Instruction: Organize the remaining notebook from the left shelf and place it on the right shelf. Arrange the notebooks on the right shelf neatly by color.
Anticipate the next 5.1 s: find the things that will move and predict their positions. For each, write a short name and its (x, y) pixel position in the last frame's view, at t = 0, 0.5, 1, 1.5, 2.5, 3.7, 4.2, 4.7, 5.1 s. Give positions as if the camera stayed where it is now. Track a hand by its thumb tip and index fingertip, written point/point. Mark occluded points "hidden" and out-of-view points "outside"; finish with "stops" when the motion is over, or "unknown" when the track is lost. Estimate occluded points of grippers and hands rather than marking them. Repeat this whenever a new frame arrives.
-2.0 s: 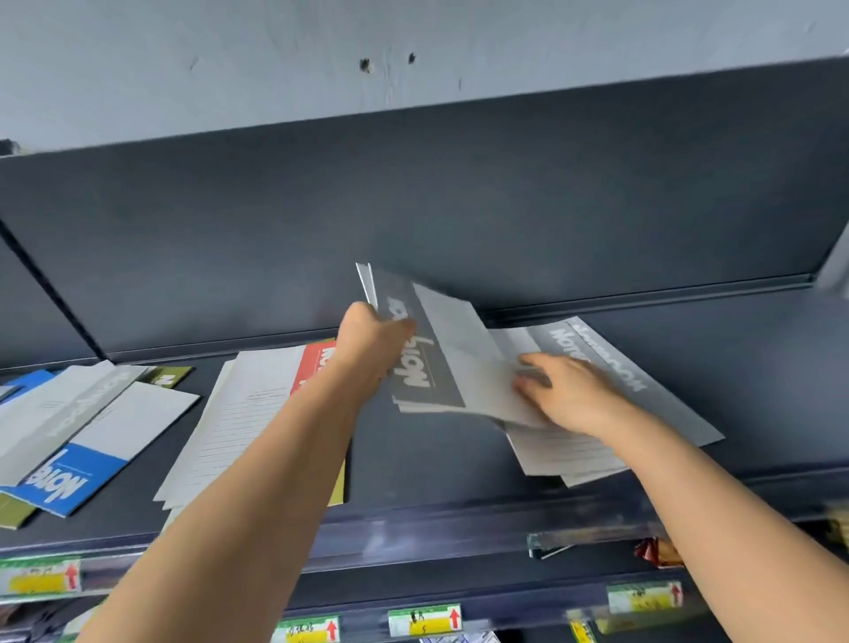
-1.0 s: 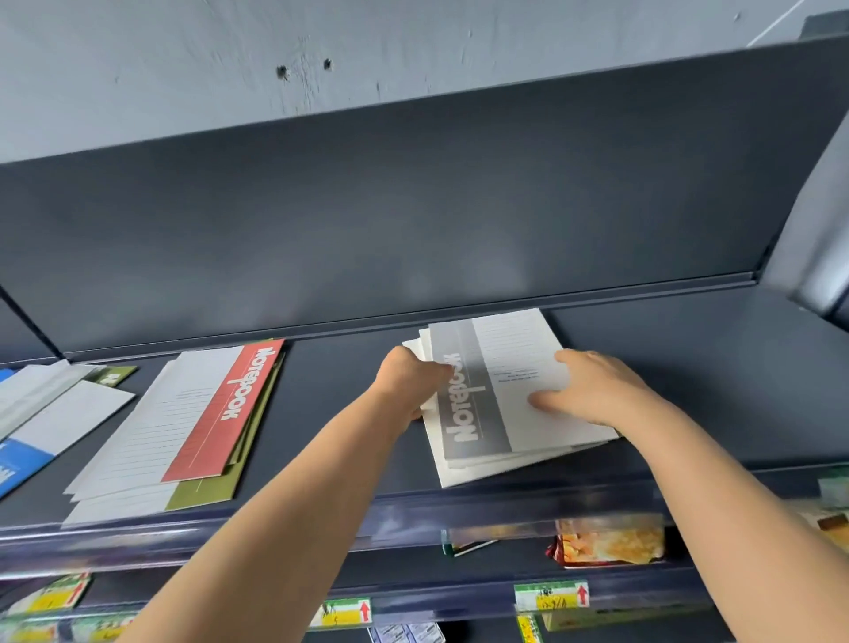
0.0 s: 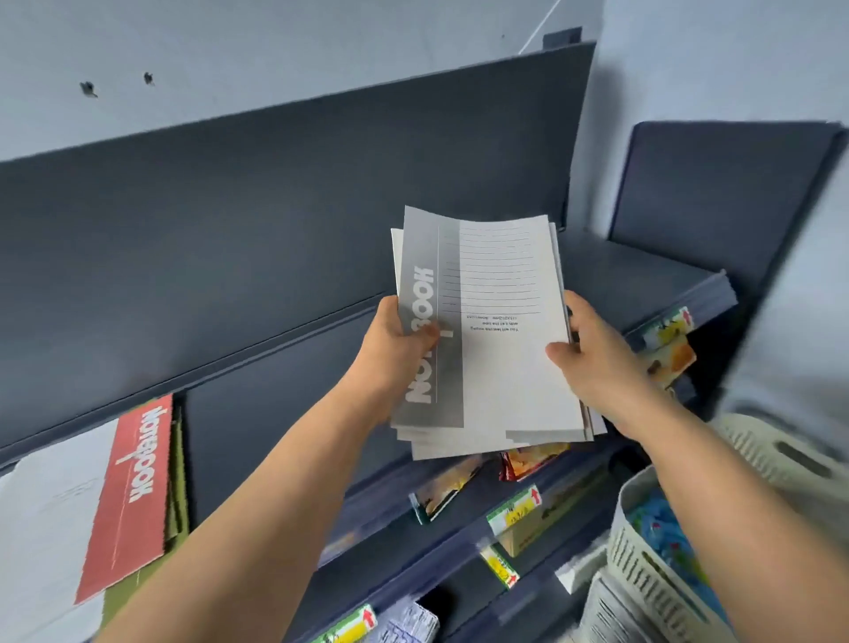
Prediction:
stack of large gray notebooks: (486, 331) outside hidden hidden hidden hidden hidden hidden hidden
left hand: (432, 323)/(426, 307) outside unknown
right hand: (553, 343)/(534, 297) outside unknown

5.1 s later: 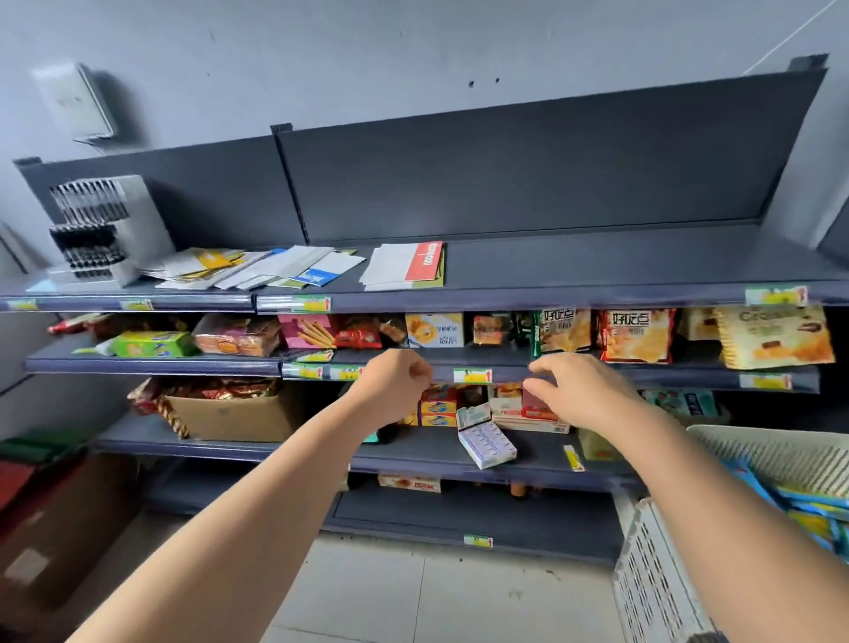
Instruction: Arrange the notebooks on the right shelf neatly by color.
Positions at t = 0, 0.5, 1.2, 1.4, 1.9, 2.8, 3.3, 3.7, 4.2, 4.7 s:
red and white notebook: (405, 262) (405, 262) (405, 262) (415, 263) (472, 272) (504, 269) stops
olive green and white notebook: (422, 282) (422, 282) (422, 282) (422, 282) (402, 260) (412, 254) (392, 265) stops
small gray notebook: (295, 260) (295, 260) (295, 260) (295, 260) (295, 260) (295, 260) (295, 260) (298, 259) (315, 272) (271, 264)
left hand: (417, 374)/(430, 377) (393, 326)/(391, 321) (382, 265)/(368, 266) (402, 267)/(398, 265) (417, 254)/(418, 255) (394, 253)/(386, 249) (344, 262)/(339, 258) (299, 263)/(283, 273) (306, 273)/(282, 265) (246, 262)/(241, 251)
right hand: (524, 373)/(527, 356) (462, 316)/(462, 307) (416, 264)/(435, 255) (418, 266)/(446, 251) (489, 258)/(489, 255) (428, 275)/(440, 266) (383, 258)/(386, 259) (315, 269)/(323, 258) (307, 277)/(323, 275) (306, 273)/(332, 269)

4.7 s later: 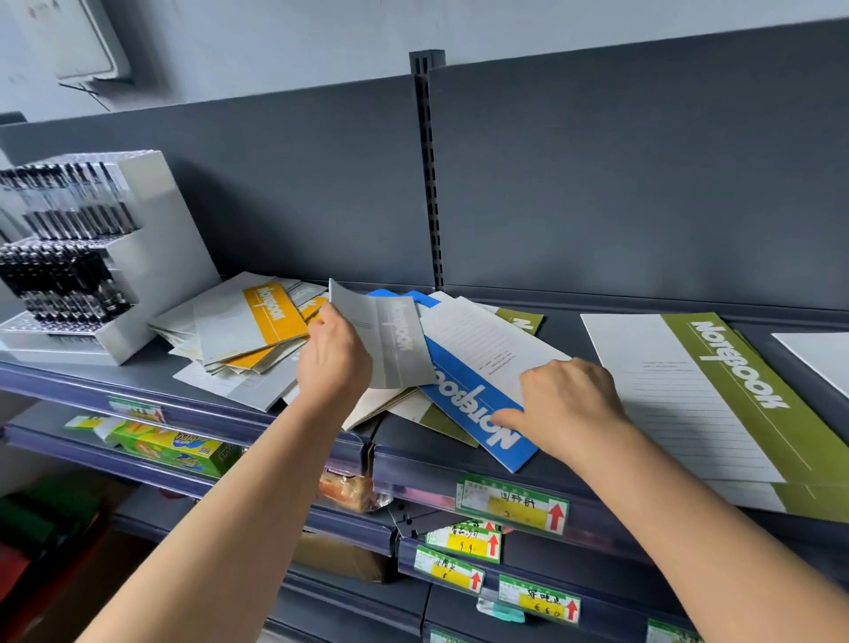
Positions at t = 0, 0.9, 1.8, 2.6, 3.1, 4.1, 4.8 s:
blue and white notebook: (488, 375) (576, 337) (807, 399) (820, 389) (726, 402) (618, 348) (618, 348)
yellow and white notebook: (249, 318) (249, 318) (249, 318) (249, 318) (249, 318) (264, 321) (298, 330)
left hand: (347, 350)/(336, 323) (519, 350)/(495, 338) (738, 387)/(710, 367) (733, 368)/(738, 362) (570, 387)/(565, 376) (318, 342)/(298, 348) (313, 345)/(322, 344)
right hand: (484, 404)/(532, 389) (637, 339)/(618, 326) outside outside (693, 388)/(675, 362) (371, 360)/(392, 340) (390, 366)/(442, 313)

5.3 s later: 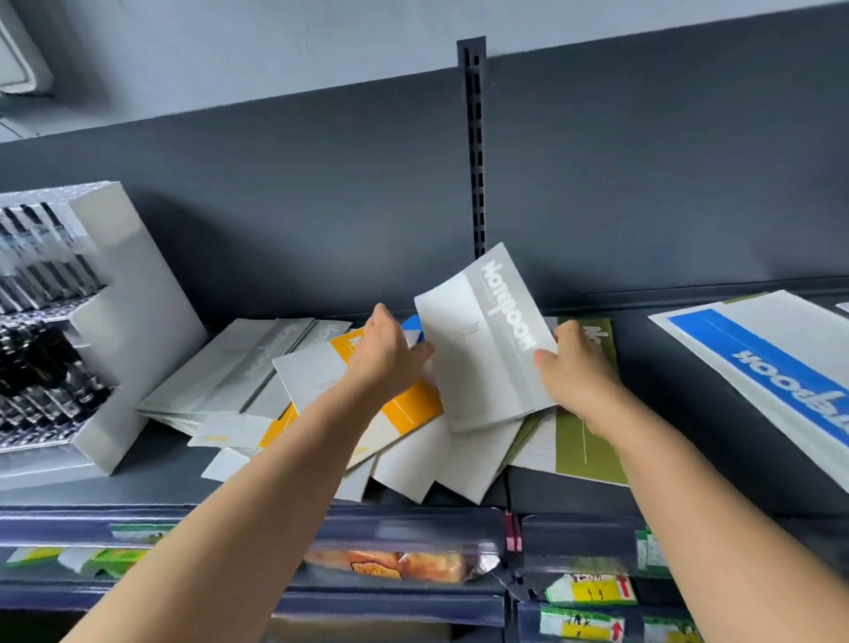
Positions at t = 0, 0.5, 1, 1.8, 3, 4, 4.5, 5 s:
small gray notebook: (488, 339) (374, 378) (467, 361) (514, 358) (499, 375) hidden hidden hidden
bunch of small gray notebooks: (232, 367) (232, 367) (232, 367) (232, 367) (286, 372) (511, 364) (519, 364) (519, 364)
yellow and white notebook: (358, 395) (299, 429) (363, 401) (412, 400) stops
yellow and white notebook: hidden hidden hidden hidden (274, 413) (274, 413) (286, 391) (206, 389)
yellow and white notebook: hidden hidden hidden hidden hidden (214, 380) (214, 380) (310, 385)
left hand: (430, 340)/(398, 332) (299, 379)/(282, 361) (383, 381)/(333, 355) (361, 368)/(334, 354) (291, 385)/(248, 363) (479, 376)/(461, 366) (320, 393)/(253, 386) (183, 384)/(175, 372)
right hand: (542, 344)/(550, 334) (438, 364)/(442, 349) (525, 361)/(529, 346) (497, 382)/(480, 352) (326, 374)/(334, 351) (578, 368)/(567, 356) (344, 400)/(341, 377) (320, 384)/(338, 376)

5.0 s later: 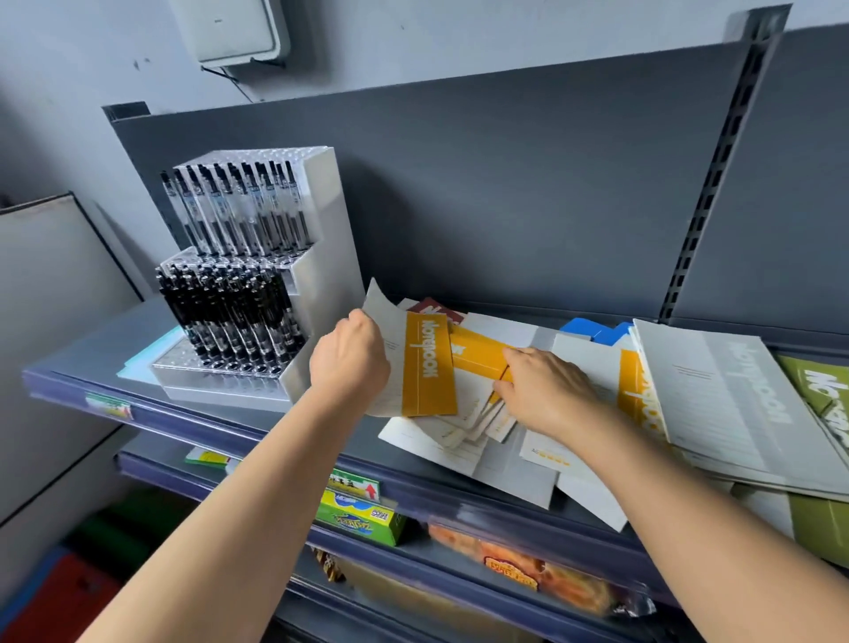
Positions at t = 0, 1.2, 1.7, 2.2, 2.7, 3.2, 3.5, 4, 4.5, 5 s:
bunch of small gray notebooks: (736, 404) (736, 404) (736, 404) (736, 404) (736, 404) (819, 416) (794, 416) (774, 418) stops
yellow and white notebook: (409, 358) (468, 339) (610, 395) (581, 345) (602, 372) (606, 411) (608, 403) stops
yellow and white notebook: (475, 371) (575, 334) (688, 443) (621, 396) (672, 356) hidden hidden hidden hidden hidden
yellow and white notebook: hidden hidden (421, 363) (421, 363) (421, 363) (421, 363) (421, 363) (452, 382) (442, 380) (436, 377)
left hand: (365, 346)/(360, 333) (419, 306)/(431, 263) (557, 333)/(542, 336) (491, 296)/(487, 305) (530, 346)/(522, 355) (543, 365)/(533, 341) (542, 360)/(520, 366) (436, 371)/(453, 341) (470, 393)/(487, 334) (464, 386)/(466, 330)
right hand: (493, 374)/(506, 368) (597, 293)/(589, 307) (681, 315)/(647, 336) (698, 388)/(665, 355) (652, 411)/(642, 374) (700, 411)/(698, 374) (671, 409)/(681, 408) (530, 406)/(516, 381) (489, 400)/(495, 385) (493, 398)/(507, 365)

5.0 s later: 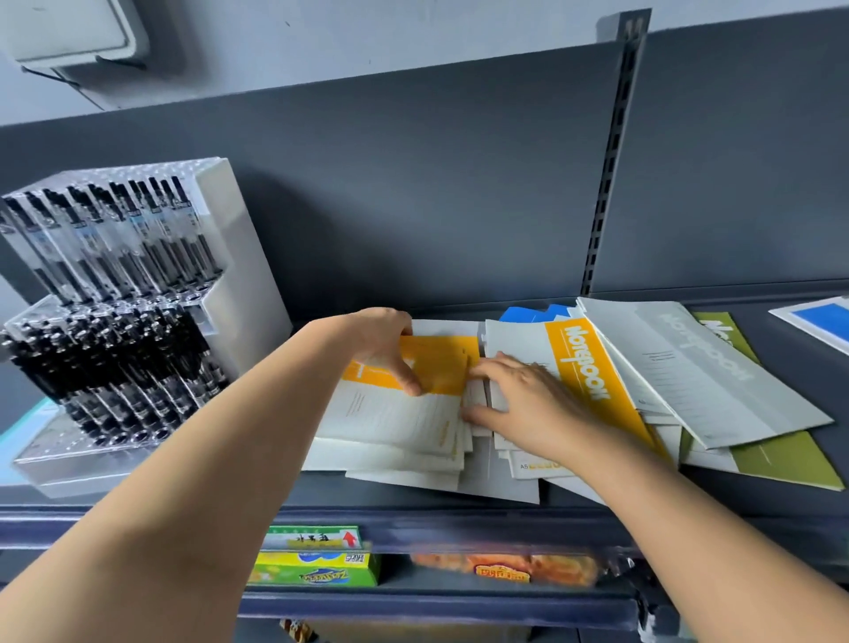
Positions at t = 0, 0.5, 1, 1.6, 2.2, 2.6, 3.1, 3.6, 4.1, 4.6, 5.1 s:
yellow and white notebook: (398, 395) (385, 413) (390, 417) (383, 399) (524, 334) (575, 393) (573, 377) (573, 377) (573, 377) hidden hidden
yellow and white notebook: hidden hidden hidden (426, 474) (426, 474) (426, 474) (426, 474) (416, 420) (397, 388) (589, 394) (635, 396)
left hand: (423, 397)/(410, 338) (406, 460)/(405, 368) (408, 396)/(386, 358) (375, 329)/(374, 333) (468, 327)/(454, 350) (491, 357)/(466, 330) (343, 431)/(332, 444) (322, 431)/(335, 441) (314, 380)/(293, 366) (492, 365)/(469, 366) (533, 373)/(514, 373)
right hand: (457, 403)/(462, 366) (432, 433)/(456, 354) (424, 481)/(423, 404) (453, 374)/(472, 327) (527, 359)/(519, 334) (598, 388)/(616, 385) (425, 507)/(406, 449) (424, 427)/(448, 425) (446, 386)/(427, 388) (606, 377)/(589, 353) (597, 395)/(582, 364)

